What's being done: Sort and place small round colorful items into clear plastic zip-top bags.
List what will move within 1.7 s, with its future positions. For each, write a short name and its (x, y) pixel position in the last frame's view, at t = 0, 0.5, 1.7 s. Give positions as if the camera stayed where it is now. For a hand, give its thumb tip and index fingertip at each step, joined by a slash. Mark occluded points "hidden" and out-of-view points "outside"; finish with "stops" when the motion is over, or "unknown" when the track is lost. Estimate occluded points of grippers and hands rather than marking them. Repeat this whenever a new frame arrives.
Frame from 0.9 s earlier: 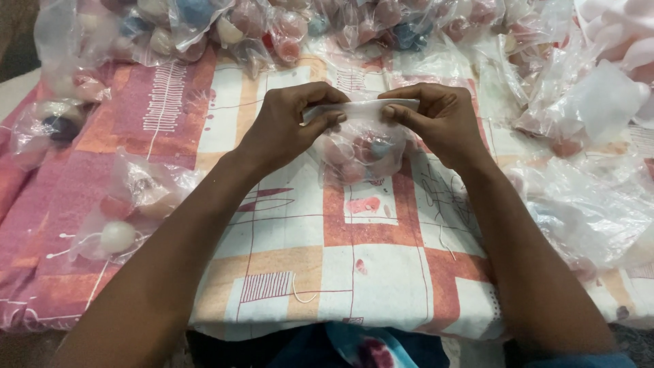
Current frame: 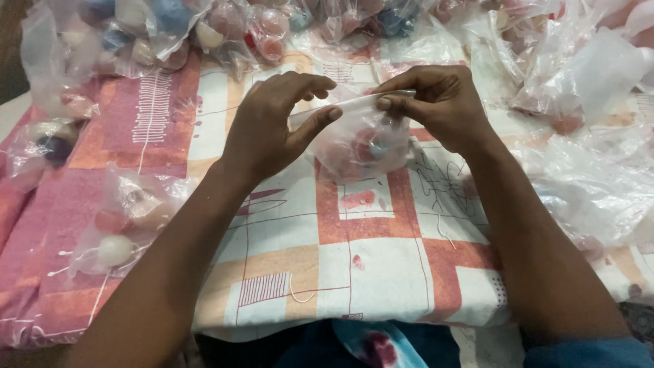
clear plastic bag of white and pink balls: (131, 222) (131, 222) (150, 202)
left hand: (339, 114)/(329, 93) (349, 120)/(345, 105) (160, 195)/(154, 179)
right hand: (386, 101)/(380, 91) (386, 108)/(381, 96) (373, 153)/(363, 122)

